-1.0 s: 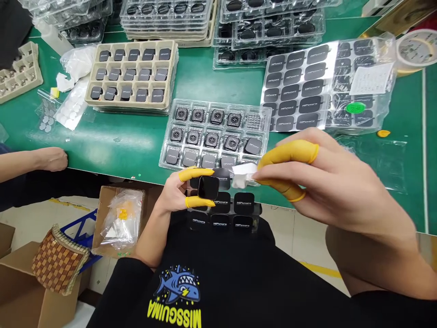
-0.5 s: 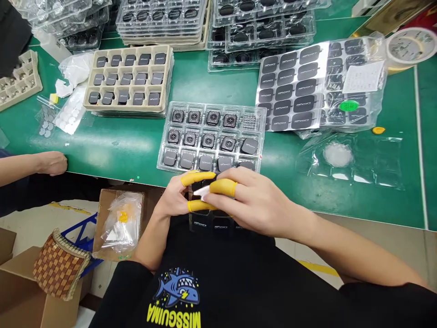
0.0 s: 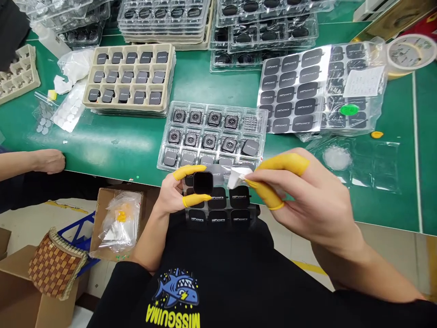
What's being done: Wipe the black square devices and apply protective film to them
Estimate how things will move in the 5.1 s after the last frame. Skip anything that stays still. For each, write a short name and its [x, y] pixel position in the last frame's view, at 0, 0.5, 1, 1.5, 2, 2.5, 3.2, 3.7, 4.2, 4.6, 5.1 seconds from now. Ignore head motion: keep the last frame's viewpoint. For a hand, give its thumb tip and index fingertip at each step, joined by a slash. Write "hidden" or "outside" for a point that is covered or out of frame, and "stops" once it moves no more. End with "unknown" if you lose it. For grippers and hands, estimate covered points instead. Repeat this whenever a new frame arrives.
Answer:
black square device: [203, 183] [207, 186] [205, 186] [207, 188] [203, 187] [206, 189] [216, 185] [248, 157] [236, 141] [224, 144] hidden
white wiping cloth: [238, 176] [212, 178] [256, 172] [225, 182] [244, 181] [231, 176] [362, 159] [380, 158] stops
small clear sheet of black protective films: [222, 202] [215, 211] [224, 208] [226, 212] [222, 208] [225, 210] [234, 197] [262, 174] [260, 154] [255, 154] [264, 158]
left hand: [210, 201]/[203, 169] [215, 205]/[209, 172] [213, 207]/[207, 172] [216, 209]/[210, 173] [211, 209]/[204, 173] [214, 214]/[207, 174] [223, 207]/[219, 168] [252, 184]/[258, 137] [240, 155]/[239, 135] [233, 155]/[228, 137] [220, 153]/[216, 131]
right hand: [247, 178]/[242, 178] [223, 174]/[213, 178] [270, 167]/[266, 174] [234, 181]/[226, 185] [256, 184]/[247, 192] [243, 176]/[233, 180] [362, 166]/[366, 166] [262, 158]/[262, 150] [275, 129]/[270, 137] [265, 128]/[261, 138] [281, 142]/[286, 150]

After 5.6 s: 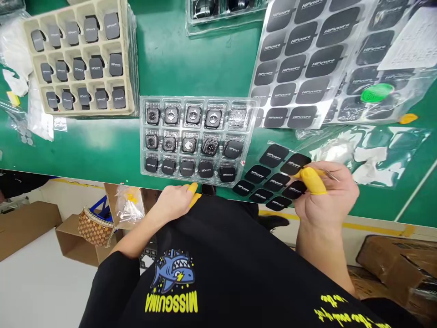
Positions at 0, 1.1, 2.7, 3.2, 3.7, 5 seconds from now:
black square device: hidden [207, 188] [191, 193] [178, 171] [188, 175] [177, 174]
white wiping cloth: [373, 168] [373, 168] [373, 168] [371, 153] [204, 187] [205, 156]
small clear sheet of black protective films: [273, 177] [272, 168] stops
left hand: [196, 196]/[193, 191] [205, 192]/[197, 196] [196, 210]/[201, 186] [186, 188]/[182, 160] [193, 197]/[196, 163] [185, 193]/[182, 161]
right hand: [297, 167]/[312, 169] [214, 203]/[213, 193] [184, 198]/[192, 192] [369, 132]/[388, 162] [208, 187]/[201, 189] [218, 152]/[214, 153]

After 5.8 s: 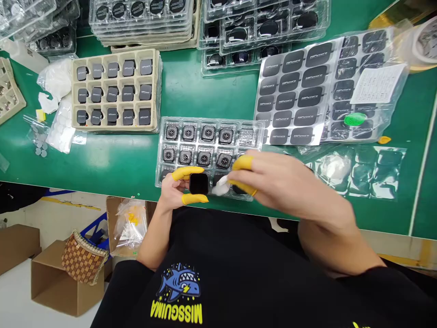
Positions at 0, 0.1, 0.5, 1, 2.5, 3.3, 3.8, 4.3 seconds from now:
black square device: [199, 183] [198, 184] [202, 186] [199, 182] [203, 191] [194, 190] [203, 191] [202, 189]
white wiping cloth: [221, 186] [232, 167] [198, 180] [218, 179] [218, 190] [232, 189] [204, 181] [213, 200]
left hand: [207, 206]/[203, 171] [207, 207]/[202, 171] [210, 205]/[207, 169] [208, 208]/[204, 169] [211, 222]/[205, 174] [201, 217]/[197, 175] [209, 216]/[204, 175] [207, 207]/[202, 175]
right hand: [235, 173]/[229, 180] [248, 161]/[242, 169] [209, 176]/[202, 180] [235, 173]/[226, 177] [228, 187]/[219, 186] [246, 184]/[236, 187] [218, 178]/[207, 181] [226, 197]/[215, 198]

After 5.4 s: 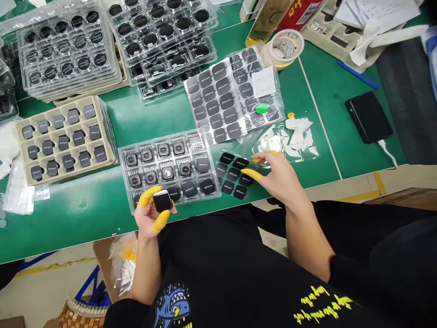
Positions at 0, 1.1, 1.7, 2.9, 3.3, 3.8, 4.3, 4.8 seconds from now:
black square device: [163, 200] [146, 232] [165, 236] [173, 231] [172, 232] [176, 234] [161, 222] [169, 213]
small clear sheet of black protective films: [235, 175] [188, 212] [183, 220] [189, 228] [189, 230] [187, 232] [178, 243] [183, 223]
black protective film with logo: hidden [189, 197] [184, 203] [185, 208] [184, 207] [186, 210] [182, 219] [169, 220]
left hand: [170, 214]/[160, 191] [156, 250]/[148, 216] [176, 250]/[165, 224] [186, 239]/[173, 217] [183, 243]/[172, 219] [186, 242]/[177, 220] [171, 234]/[160, 211] [180, 226]/[167, 201]
right hand: [245, 169]/[250, 158] [192, 194]/[192, 195] [188, 196]/[184, 194] [189, 201]/[183, 199] [188, 201]/[180, 200] [189, 202]/[188, 208] [192, 214]/[189, 222] [168, 211]/[174, 212]

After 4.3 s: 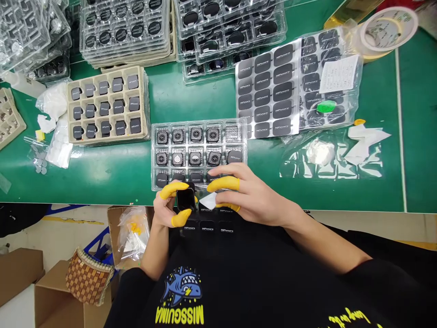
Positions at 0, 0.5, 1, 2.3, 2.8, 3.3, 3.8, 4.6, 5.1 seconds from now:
black square device: [186, 199] [193, 194] [191, 198] [192, 197] [191, 194] [191, 193] [191, 194] [188, 193] [196, 185]
small clear sheet of black protective films: [209, 219] [218, 201] [216, 198] [214, 200] [215, 194] hidden hidden hidden hidden
black protective film with logo: [208, 200] [197, 198] [192, 198] [193, 197] [191, 194] [191, 193] [191, 194] [188, 193] [196, 185]
left hand: [193, 212]/[188, 187] [203, 207]/[197, 180] [204, 213]/[198, 183] [204, 209]/[200, 184] [202, 208]/[194, 179] [200, 204]/[192, 176] [200, 208]/[194, 179] [194, 213]/[191, 182] [203, 205]/[198, 173]
right hand: [220, 198]/[215, 205] [203, 186]/[208, 189] [199, 186]/[201, 188] [199, 189]/[199, 191] [191, 198]/[195, 180] [186, 182]/[197, 189] [182, 192]/[197, 192] [192, 210]/[189, 195] [194, 184]/[201, 186]

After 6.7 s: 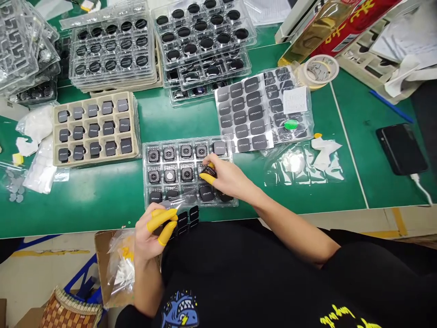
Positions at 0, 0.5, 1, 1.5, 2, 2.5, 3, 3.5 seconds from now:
white wiping cloth: [324, 153] [324, 153] [324, 153] [324, 153] [324, 153] [324, 153] [324, 153] [329, 142]
small clear sheet of black protective films: [183, 217] [189, 223] [195, 231] [194, 236] [196, 234] [200, 227] [195, 222] [203, 223]
black square device: [207, 171] [190, 216] [179, 206] [187, 217] [192, 215] [193, 214] [162, 219] [170, 219]
left hand: [176, 222]/[178, 212] [191, 223]/[187, 210] [182, 220]/[179, 200] [200, 240]/[184, 202] [203, 228]/[188, 204] [205, 229]/[190, 203] [168, 226]/[156, 206] [180, 236]/[162, 205]
right hand: [202, 176]/[203, 169] [181, 222]/[182, 205] [180, 208]/[182, 198] [180, 214]/[185, 210] [188, 209]/[191, 207] [191, 207]/[197, 210] [270, 178]/[276, 180] [299, 155]/[305, 152]

